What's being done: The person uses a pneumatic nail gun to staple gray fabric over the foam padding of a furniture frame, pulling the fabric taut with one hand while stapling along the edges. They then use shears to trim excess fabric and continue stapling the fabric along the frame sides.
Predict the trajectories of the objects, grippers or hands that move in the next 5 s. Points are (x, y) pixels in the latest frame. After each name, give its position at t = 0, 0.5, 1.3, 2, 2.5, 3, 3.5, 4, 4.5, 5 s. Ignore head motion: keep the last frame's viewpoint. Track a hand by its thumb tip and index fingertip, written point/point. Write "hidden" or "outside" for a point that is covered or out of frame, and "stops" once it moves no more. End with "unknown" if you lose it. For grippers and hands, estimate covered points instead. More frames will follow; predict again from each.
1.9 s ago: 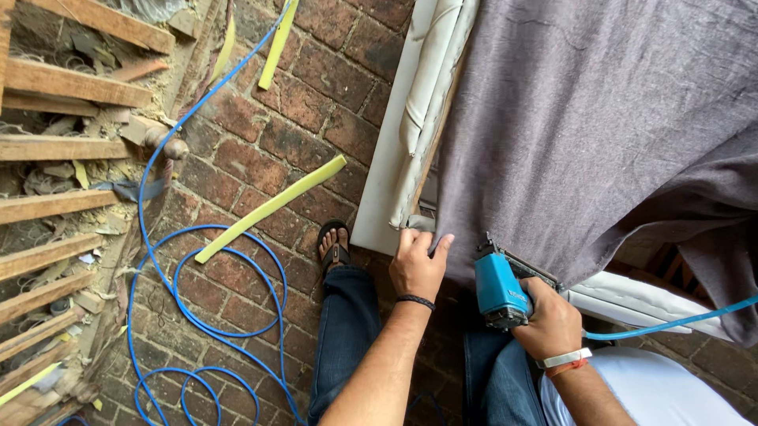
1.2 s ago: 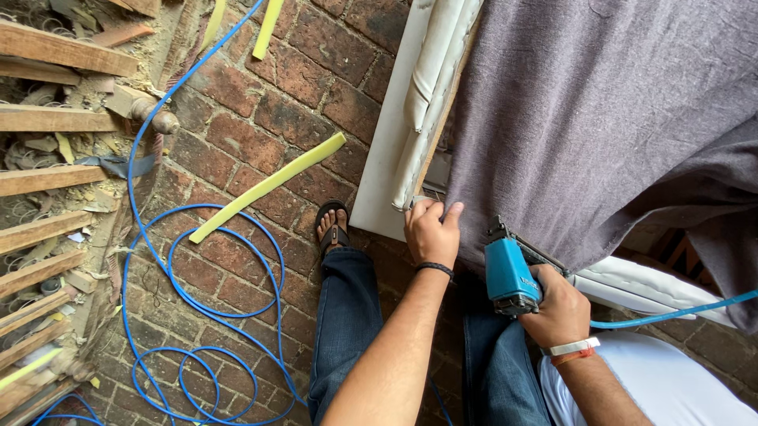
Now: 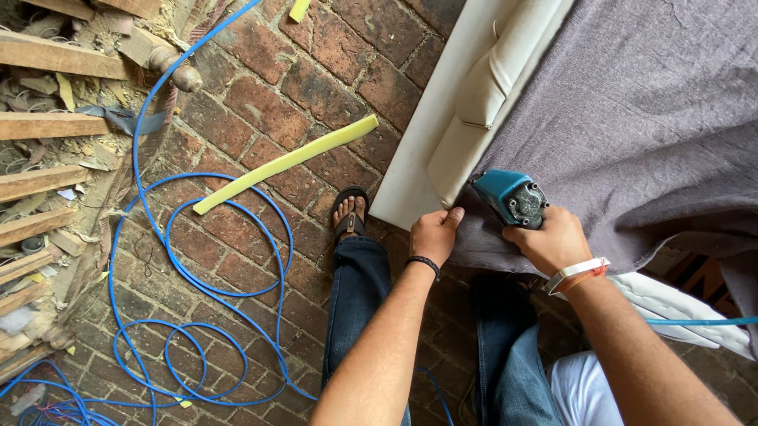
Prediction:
blue pneumatic staple gun: (510, 199) (505, 201) outside outside (636, 4) (599, 54) (573, 100) (558, 127) (530, 161) (499, 198)
gray fabric: (622, 148) (626, 135) outside (752, 62) (750, 53) (731, 59) (715, 76) (690, 94) (685, 105) (657, 117)
light blue air hose: (701, 322) (704, 336) outside outside outside outside outside (753, 224) (740, 229) (700, 246)
left hand: (461, 207)/(451, 229) (453, 214)/(440, 227) (608, 26)/outside outside/(565, 13) outside/(564, 18) (525, 83)/(507, 83) (514, 114)/(498, 115) (497, 138)/(474, 129) (477, 176)/(453, 160) (400, 183)/(405, 172)
right hand: (509, 231)/(521, 226) (503, 231)/(514, 222) outside outside (631, 34)/(642, 40) (596, 82)/(609, 88) (571, 123)/(583, 126) (552, 154)/(563, 154) (533, 182)/(538, 167) (517, 219)/(515, 201)

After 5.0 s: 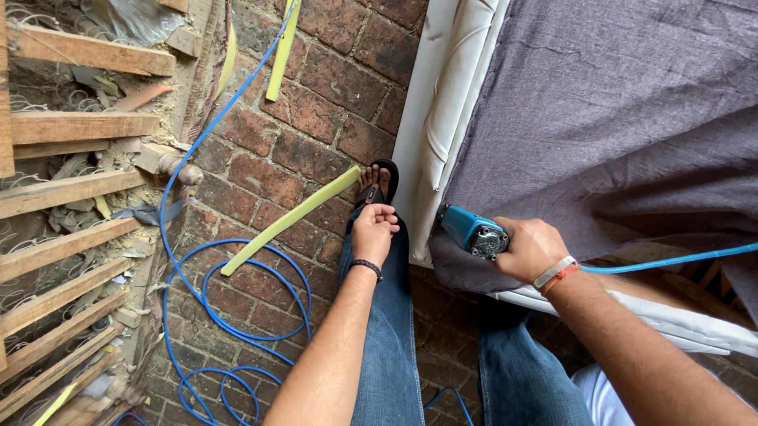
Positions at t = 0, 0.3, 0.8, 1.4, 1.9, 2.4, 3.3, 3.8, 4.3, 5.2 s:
blue pneumatic staple gun: (473, 232) (460, 249) (564, 252) (705, 294) outside outside outside (664, 269) (658, 257) (649, 277)
gray fabric: (610, 136) (610, 136) (671, 138) outside (756, 135) (685, 133) (685, 133) (669, 134) (665, 140) outside
light blue air hose: (673, 262) (665, 265) outside outside hidden hidden outside outside (757, 186) (700, 210)
left hand: (388, 222)/(391, 211) (390, 218)/(396, 208) (444, 264)/(413, 255) (401, 281)/(390, 267) (538, 329)/(527, 298) (678, 339)/(670, 288) outside (657, 332)/(654, 306) (648, 321)/(646, 299) (641, 334)/(634, 313)
right hand: (492, 251)/(489, 232) (493, 266)/(474, 238) (564, 274)/(579, 234) (680, 314)/(716, 282) outside outside outside outside outside/(757, 279) (707, 362)/(653, 357)

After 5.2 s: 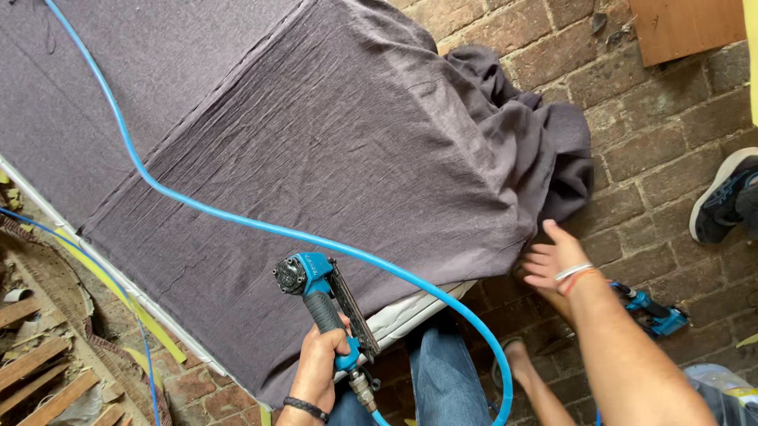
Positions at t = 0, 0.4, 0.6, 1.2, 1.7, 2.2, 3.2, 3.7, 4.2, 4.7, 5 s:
blue pneumatic staple gun: (322, 301) (332, 295) (330, 301) (254, 330) (241, 355) (192, 388) outside (35, 385) (131, 149) outside outside
gray fabric: (343, 178) (346, 176) (343, 179) (315, 190) stops
light blue air hose: (308, 238) (280, 252) (267, 260) (67, 148) outside hidden outside outside hidden hidden hidden
left hand: (345, 340)/(348, 321) (352, 337)/(356, 317) (347, 345)/(352, 326) (248, 358)/(249, 340) (212, 371)/(221, 362) outside/(128, 421) outside outside (304, 372)/(226, 298) outside outside
right hand: (547, 223)/(534, 245) (569, 225)/(567, 233) (550, 219)/(569, 223) (430, 203)/(421, 202) (304, 324)/(302, 317) (165, 355)/(187, 354) outside outside outside unknown

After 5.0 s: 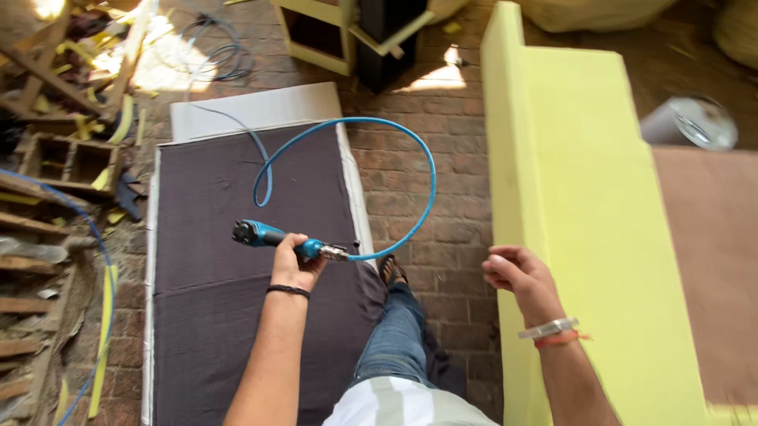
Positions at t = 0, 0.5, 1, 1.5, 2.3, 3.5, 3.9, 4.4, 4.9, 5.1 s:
blue pneumatic staple gun: (275, 239) (284, 194) (257, 200) (276, 247) (292, 244) stops
light blue air hose: (397, 127) (305, 23) (188, 49) (138, 113) (159, 100) (141, 143) stops
left hand: (304, 235)/(303, 239) (293, 164)/(306, 174) (254, 161)/(263, 166) (258, 216)/(268, 219) (364, 225)/(361, 229) (308, 177)/(305, 183) (296, 144)/(291, 154) (362, 149)/(361, 163) (296, 92)/(293, 107) (268, 87)/(267, 102)
right hand: (496, 259)/(491, 253) (328, 131)/(314, 109) (297, 117)/(299, 115) (289, 148)/(288, 152) (320, 166)/(323, 167) (281, 144)/(281, 152) (248, 149)/(251, 157) (294, 164)/(296, 169) (242, 93)/(247, 100) (209, 89)/(215, 97)

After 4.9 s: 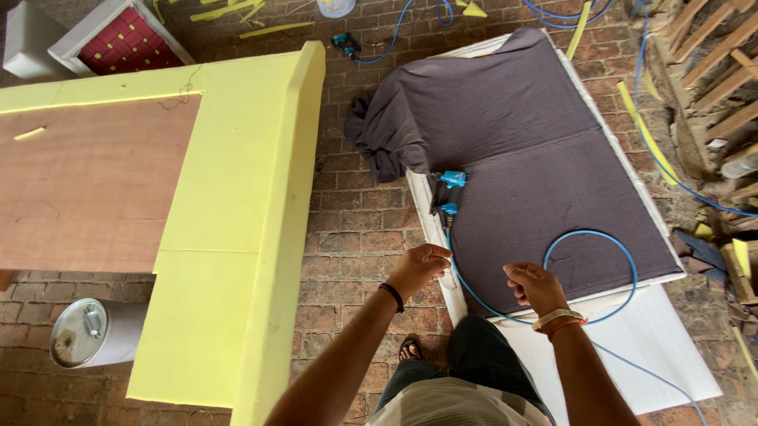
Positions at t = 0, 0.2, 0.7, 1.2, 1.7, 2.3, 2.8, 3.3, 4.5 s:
large metal shears: hidden hidden hidden hidden outside outside outside outside (473, 208)
left hand: (444, 262)/(448, 255) (477, 265)/(478, 259) (625, 281)/(619, 273) (680, 269)/(673, 265) outside outside outside (698, 273)/(684, 264) (389, 319)/(389, 313)
right hand: (510, 268)/(506, 271) (550, 269)/(544, 270) (736, 279)/(726, 277) outside outside outside outside outside (474, 231)/(481, 246)

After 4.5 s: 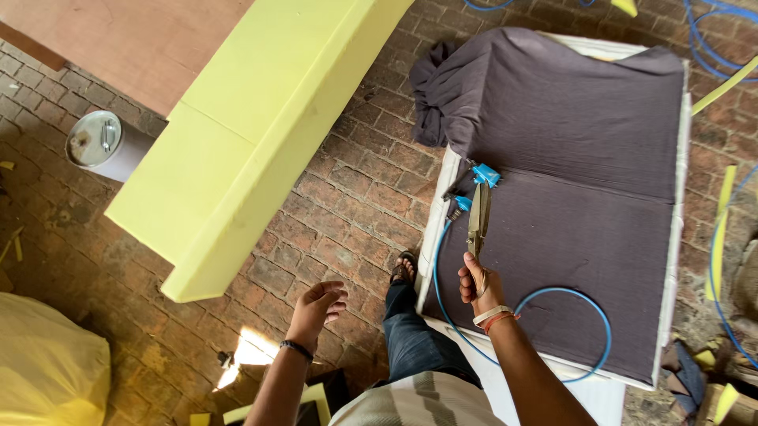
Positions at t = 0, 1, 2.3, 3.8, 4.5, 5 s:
gray fabric: (563, 112) (563, 112) (520, 124) (526, 75) (541, 62) (535, 88)
large metal shears: (477, 234) (452, 216) (449, 170) (478, 61) (480, 55) (470, 55)
left hand: (337, 292)/(342, 285) (419, 184)/(419, 190) (427, 166)/(430, 163) (394, 154)/(392, 164) (445, 77)/(449, 66) (459, 42)/(464, 42)
right hand: (466, 256)/(464, 274) (433, 233)/(430, 246) (434, 185)/(432, 202) (463, 67)/(460, 88) (465, 66)/(462, 80) (459, 63)/(449, 81)

